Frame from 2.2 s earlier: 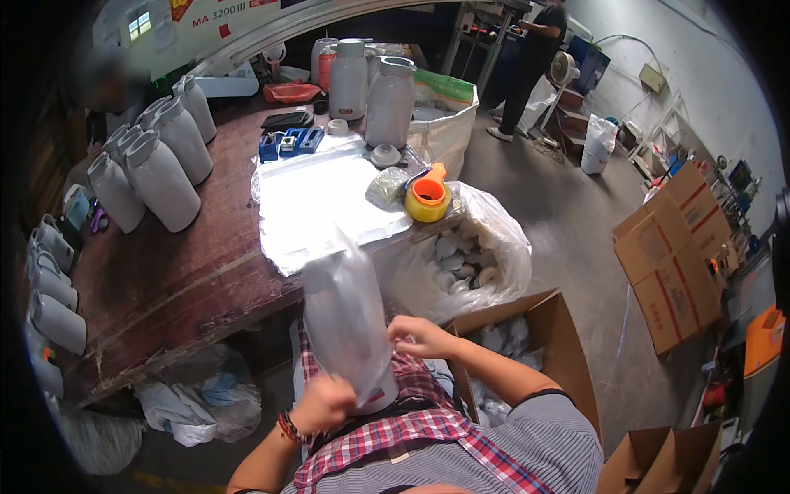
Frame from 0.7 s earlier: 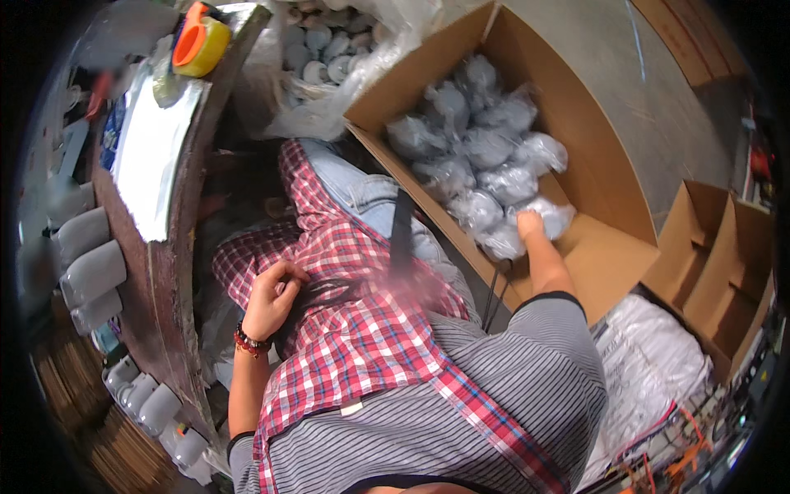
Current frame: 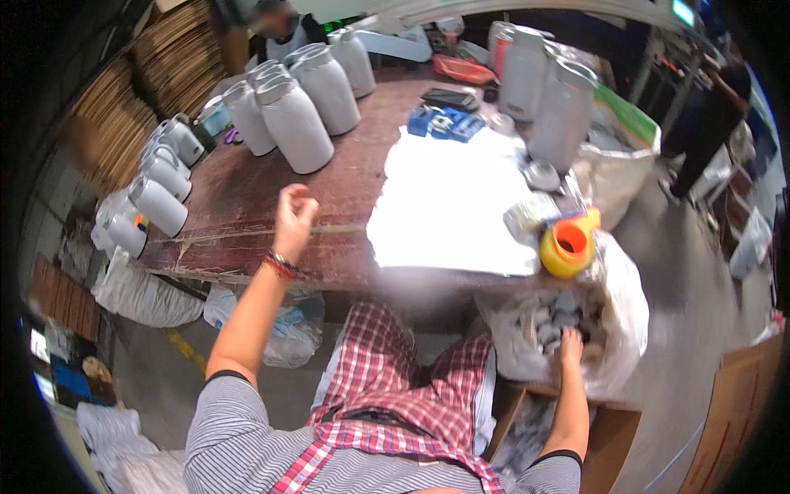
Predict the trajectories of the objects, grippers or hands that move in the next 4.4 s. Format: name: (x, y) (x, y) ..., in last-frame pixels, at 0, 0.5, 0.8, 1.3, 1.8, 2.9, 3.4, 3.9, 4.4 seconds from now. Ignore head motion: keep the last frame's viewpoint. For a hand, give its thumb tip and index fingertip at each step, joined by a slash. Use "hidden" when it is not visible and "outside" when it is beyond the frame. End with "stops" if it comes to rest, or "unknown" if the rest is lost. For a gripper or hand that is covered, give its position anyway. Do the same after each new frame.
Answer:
gray thermos jug: (249, 120) (249, 120) (245, 121) (321, 210) (372, 335) (375, 346) (378, 343) (383, 346) (384, 349)
gray thermos lid: hidden hidden (553, 355) (543, 327) (389, 301) (413, 339) (425, 342) (431, 348) (434, 350)
left hand: (313, 205)/(303, 192) (223, 97)/(232, 106) (259, 107)/(268, 118) (296, 243)/(287, 238) (363, 376)/(350, 370) (375, 388)/(372, 375) (373, 382)/(376, 370) (384, 386)/(384, 374) (383, 391)/(389, 374)
right hand: (559, 342)/(562, 329) (551, 364)/(555, 358) (555, 365)/(562, 352) (530, 334)/(548, 308) (404, 369)/(408, 308) (430, 374)/(403, 304) (436, 374)/(405, 310) (461, 373)/(409, 327) (463, 378)/(410, 334)

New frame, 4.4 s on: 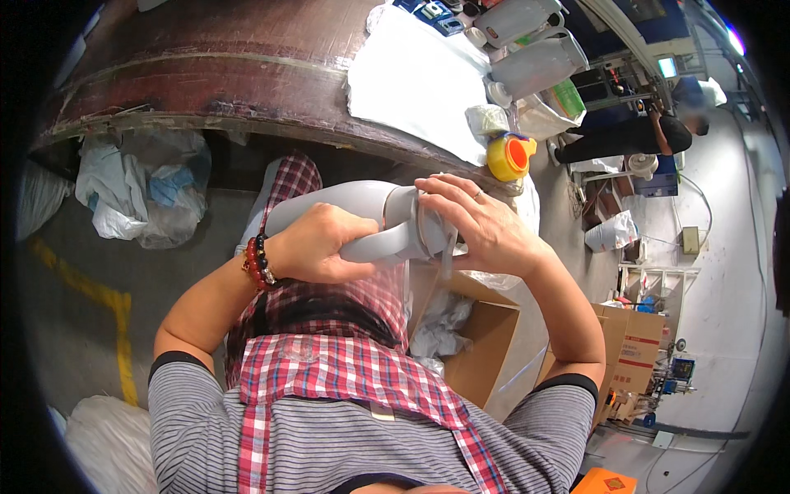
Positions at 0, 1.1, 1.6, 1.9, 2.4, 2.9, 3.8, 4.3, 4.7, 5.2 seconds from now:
gray thermos jug: (348, 216) (356, 237) (353, 230) (359, 241) (386, 173) (397, 268) (376, 241) (341, 213) (357, 210) (357, 210)
gray thermos lid: (436, 224) (451, 247) (444, 236) (445, 261) (485, 135) (465, 175) (430, 134) (369, 120) (391, 127) (391, 127)
clear plastic bag: hidden hidden hidden hidden hidden hidden (459, 90) (421, 84) (422, 80) (414, 87)
left hand: (369, 269)/(372, 247) (396, 307)/(389, 285) (382, 293)/(378, 270) (365, 296)/(369, 275) (471, 229)/(458, 203) (438, 123)/(451, 122) (419, 122)/(422, 125) (360, 102)/(370, 119) (417, 78)/(414, 94) (379, 93)/(373, 92)
right hand: (452, 260)/(421, 199) (476, 240)/(451, 222) (472, 278)/(448, 261) (446, 298)/(425, 258) (476, 170)/(484, 128) (508, 202)/(470, 162) (444, 142)/(433, 128) (412, 100)/(417, 100) (423, 81)/(413, 84) (454, 103)/(437, 114)

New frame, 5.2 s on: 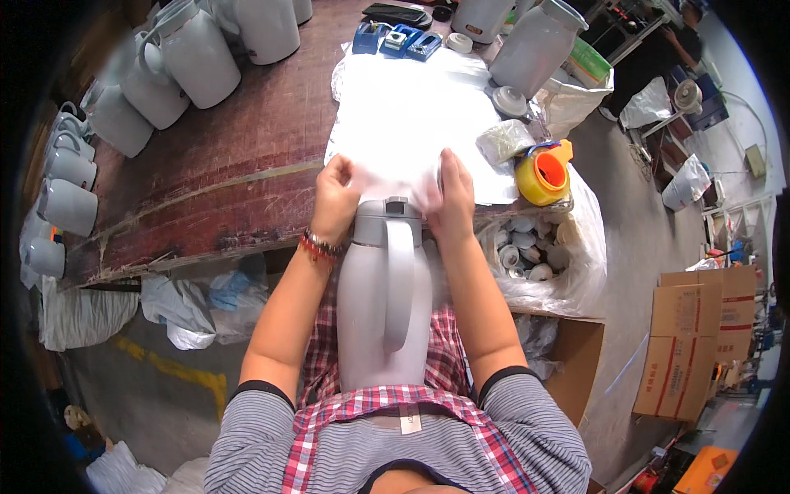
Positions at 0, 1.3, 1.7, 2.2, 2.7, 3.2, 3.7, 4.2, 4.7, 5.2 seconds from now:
gray thermos jug: (385, 303) (455, 335) (467, 351) (533, 429) (511, 440) hidden hidden hidden hidden hidden
gray thermos lid: (390, 206) (482, 253) (514, 266) (590, 448) hidden hidden hidden hidden hidden hidden
clear plastic bag: (397, 154) (462, 340) (479, 361) (537, 429) (515, 441) hidden hidden hidden hidden hidden
gray thermos jug: (118, 120) (118, 120) (118, 120) (118, 120) (118, 120) (118, 120) (118, 120) (113, 129) (175, 186) (392, 324)
left hand: (369, 171)/(363, 172) (391, 427)/(391, 427) (398, 440)/(395, 440) (452, 397)/(458, 391) (388, 368)/(389, 364) (366, 333)/(371, 328) (163, 89)/(135, 88) (113, 88)/(108, 90) (101, 174)/(111, 196) (386, 370)/(375, 352)
right hand: (449, 154)/(434, 174) (491, 300)/(488, 289) (529, 322)/(520, 309) (595, 442)/(601, 430) (509, 422)/(508, 422) (535, 351)/(541, 340) (540, 262)/(554, 250) (514, 220)/(526, 214) (511, 234)/(525, 222) (547, 314)/(561, 246)

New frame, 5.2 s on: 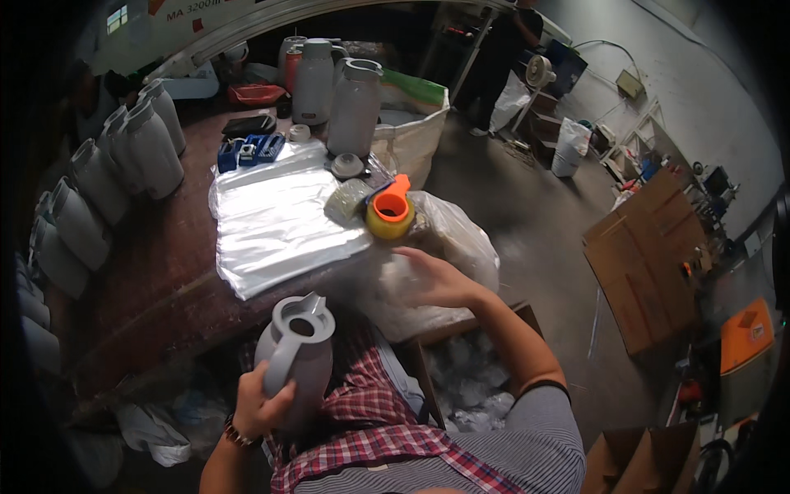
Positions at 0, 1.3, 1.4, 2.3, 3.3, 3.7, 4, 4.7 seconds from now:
gray thermos jug: (296, 362) (296, 362) (297, 362) (301, 359) (305, 361) (310, 362) (317, 371) (275, 364)
gray thermos lid: (397, 277) (361, 314) (363, 316) (357, 320) (360, 322) (355, 329) (368, 351) (248, 294)
clear plastic bag: hidden hidden hidden hidden hidden hidden (249, 248) (280, 223)
left hand: (290, 385)/(281, 377) (329, 395)/(318, 379) (330, 395)/(319, 381) (325, 399)/(317, 385) (320, 398)/(312, 383) (312, 391)/(309, 376) (317, 395)/(313, 383) (231, 326)/(235, 327)
right hand: (405, 306)/(396, 254) (373, 339)/(320, 324) (375, 335)/(323, 331) (375, 336)/(329, 348) (367, 317)/(328, 290) (373, 361)/(311, 359) (365, 379)/(332, 350) (282, 248)/(289, 242)

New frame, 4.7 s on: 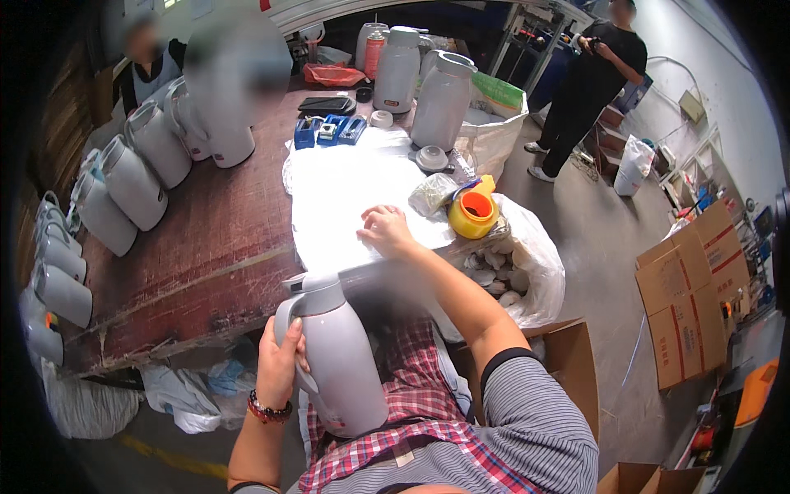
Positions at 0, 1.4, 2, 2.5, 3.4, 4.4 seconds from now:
gray thermos jug: (338, 362) (369, 355) (369, 355) (388, 352) (425, 359) outside
gray thermos lid: (318, 282) (353, 281) (353, 281) (387, 276) hidden hidden
clear plastic bag: (360, 207) (346, 274) (359, 277) (383, 322) (447, 370) outside
left hand: (299, 319)/(302, 319) (313, 326)/(315, 318) (321, 322)/(326, 320) (349, 377)/(350, 377) (392, 452)/(397, 452) (397, 386)/(403, 388)
right hand: (358, 235)/(366, 229) (379, 287)/(384, 297) (388, 308)/(392, 308) (429, 339)/(427, 330) (482, 315)/(466, 304) (492, 478)/(490, 479)

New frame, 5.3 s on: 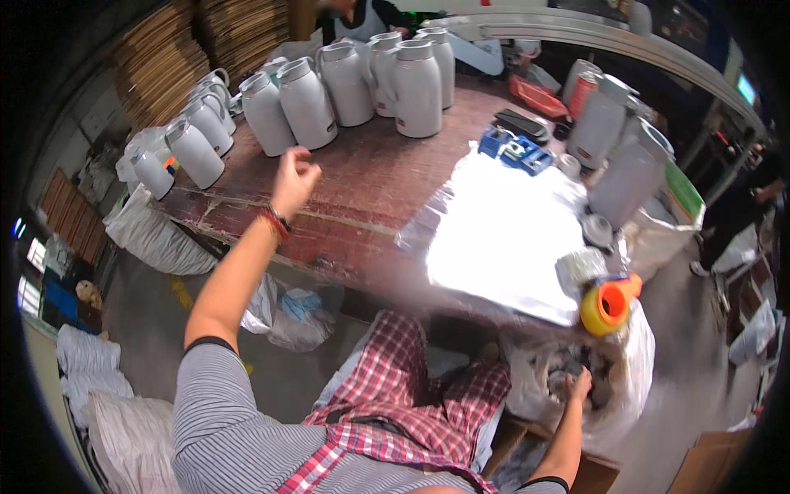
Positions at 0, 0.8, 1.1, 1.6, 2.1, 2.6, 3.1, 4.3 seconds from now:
gray thermos jug: (307, 105) (297, 120) (300, 156) (376, 393) (376, 383) (382, 386) (384, 384) (395, 391)
gray thermos lid: hidden hidden (591, 384) (497, 365) (431, 356) (428, 360) (435, 358) (452, 373)
left hand: (321, 167)/(313, 154) (292, 81)/(265, 80) (279, 122)/(265, 122) (384, 397)/(396, 374) (426, 402)/(402, 298) (426, 399)/(404, 306) (427, 398)/(408, 305) (429, 412)/(430, 316)
right hand: (569, 378)/(585, 368) (565, 378)/(583, 373) (584, 382)/(600, 379) (485, 386)/(515, 332) (426, 383)/(433, 328) (421, 390)/(421, 335) (444, 407)/(462, 403) (467, 356)/(484, 326)

